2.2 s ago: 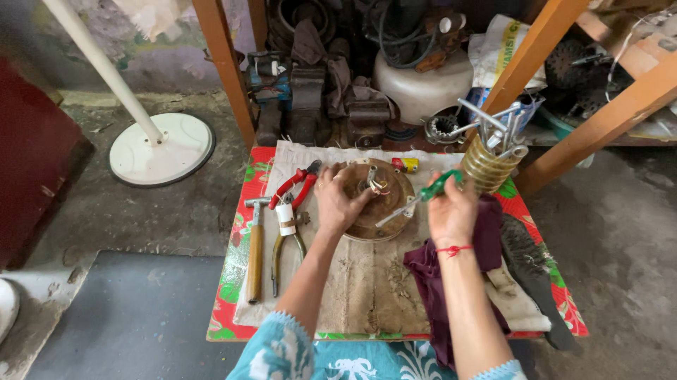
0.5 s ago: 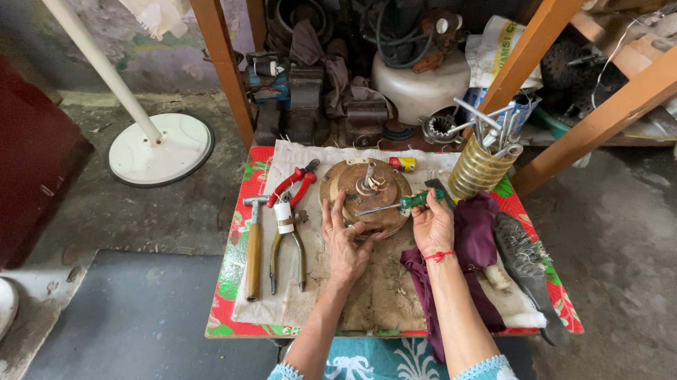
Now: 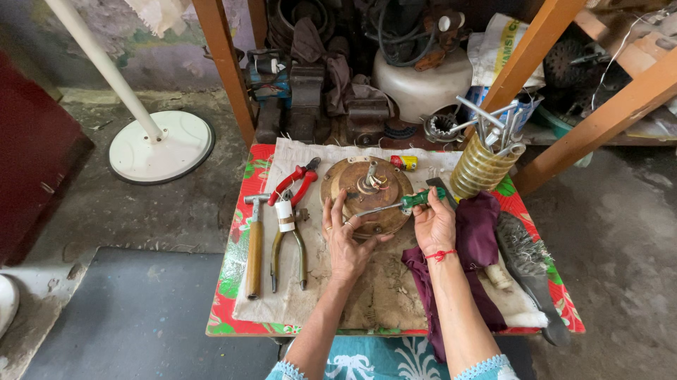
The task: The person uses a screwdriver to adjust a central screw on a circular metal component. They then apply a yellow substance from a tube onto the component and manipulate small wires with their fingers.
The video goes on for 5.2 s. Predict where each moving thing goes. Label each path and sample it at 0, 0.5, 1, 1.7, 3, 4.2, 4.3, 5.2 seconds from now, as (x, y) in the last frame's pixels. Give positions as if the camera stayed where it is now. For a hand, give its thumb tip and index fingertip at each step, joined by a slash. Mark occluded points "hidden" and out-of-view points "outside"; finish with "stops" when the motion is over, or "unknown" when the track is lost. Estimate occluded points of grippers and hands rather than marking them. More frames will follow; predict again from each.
left hand: (388, 239)/(374, 219) (383, 236)/(376, 226) (385, 237)/(378, 224) (384, 236)/(379, 225) (384, 230)/(374, 226) (367, 220)/(359, 218) (363, 219)/(354, 216) (315, 235)/(313, 238)

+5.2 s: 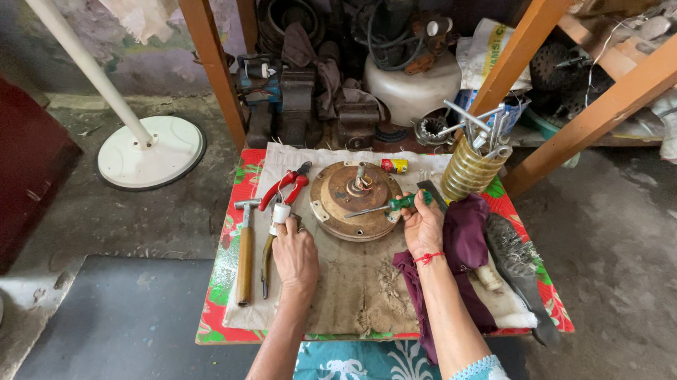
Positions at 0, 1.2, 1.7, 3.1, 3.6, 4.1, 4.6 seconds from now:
left hand: (304, 239)/(303, 242) (376, 251)/(350, 206) (379, 250)/(342, 208) (375, 247)/(347, 217) (384, 242)/(335, 201) (384, 242)/(329, 198) (375, 246)/(336, 204)

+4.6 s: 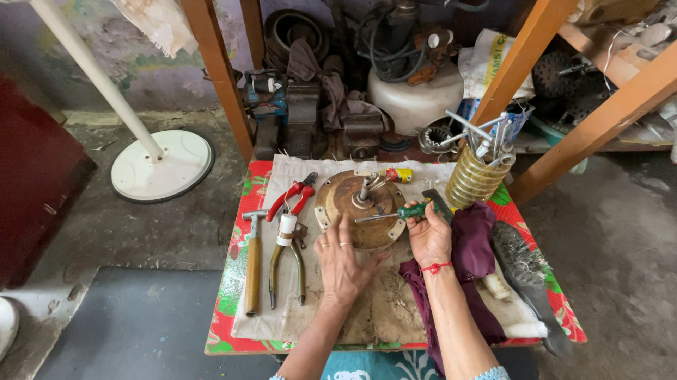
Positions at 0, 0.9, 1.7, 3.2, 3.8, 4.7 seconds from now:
green-handled screwdriver: (397, 214) (395, 216) (374, 208) (366, 215) stops
right hand: (432, 204)/(427, 203) (428, 199)/(428, 191) (378, 188)/(383, 171) (362, 201)/(367, 185) (363, 200)/(369, 183) (361, 208)/(366, 202)

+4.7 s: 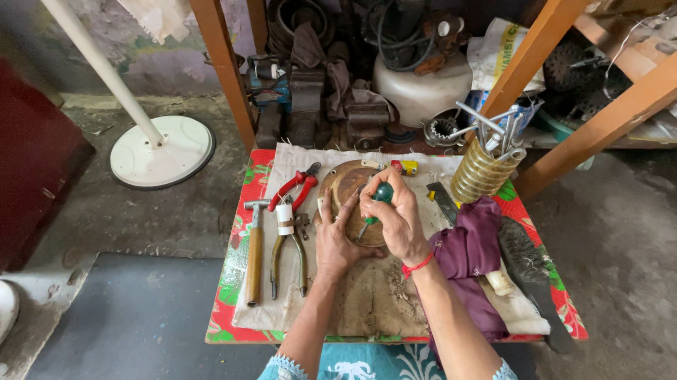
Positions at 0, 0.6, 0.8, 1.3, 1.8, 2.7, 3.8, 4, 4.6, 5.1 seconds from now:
green-handled screwdriver: (372, 213) (369, 208) (372, 210) (379, 220) (372, 223) (370, 205) (358, 206) (359, 207) (358, 205) (366, 205)
left hand: (380, 256)/(354, 195) (379, 256)/(356, 195) (378, 252)/(355, 194) (378, 257)/(354, 197) (379, 256)/(355, 199) (386, 245)/(358, 198) (368, 239)/(364, 230) (368, 241)/(363, 231) stops
right hand: (368, 201)/(373, 195) (382, 163)/(367, 183) (386, 174)/(371, 199) (400, 179)/(385, 199) (379, 191)/(379, 211) (366, 169)/(375, 163) (348, 193)/(348, 167) (343, 188)/(350, 171) (354, 186)/(352, 164) (356, 183)/(366, 167)

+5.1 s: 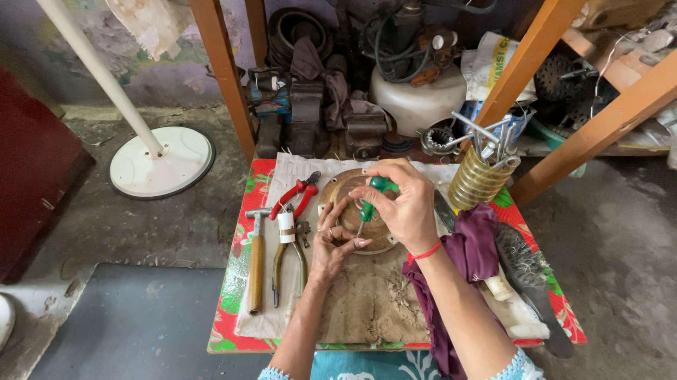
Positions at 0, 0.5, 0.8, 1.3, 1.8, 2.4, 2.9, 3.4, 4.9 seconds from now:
right hand: (358, 187)/(367, 172) (358, 194)/(357, 173) (361, 189)/(358, 174) (358, 189)/(363, 180) (355, 196)/(359, 184) (358, 185)/(356, 172) (361, 186)/(354, 165) (361, 192)/(358, 170) (366, 194)/(378, 162)

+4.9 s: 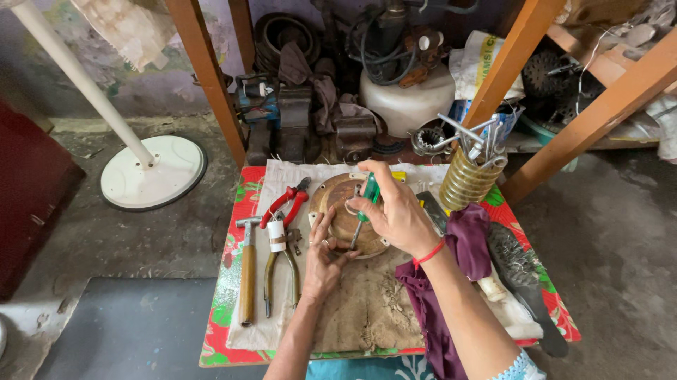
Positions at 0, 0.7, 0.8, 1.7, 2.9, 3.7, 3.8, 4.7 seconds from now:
green-handled screwdriver: (365, 209) (380, 167) (381, 169) (365, 178) stops
right hand: (352, 202)/(363, 169) (403, 177)/(408, 180) (405, 179)/(407, 179) (388, 179)/(383, 179) stops

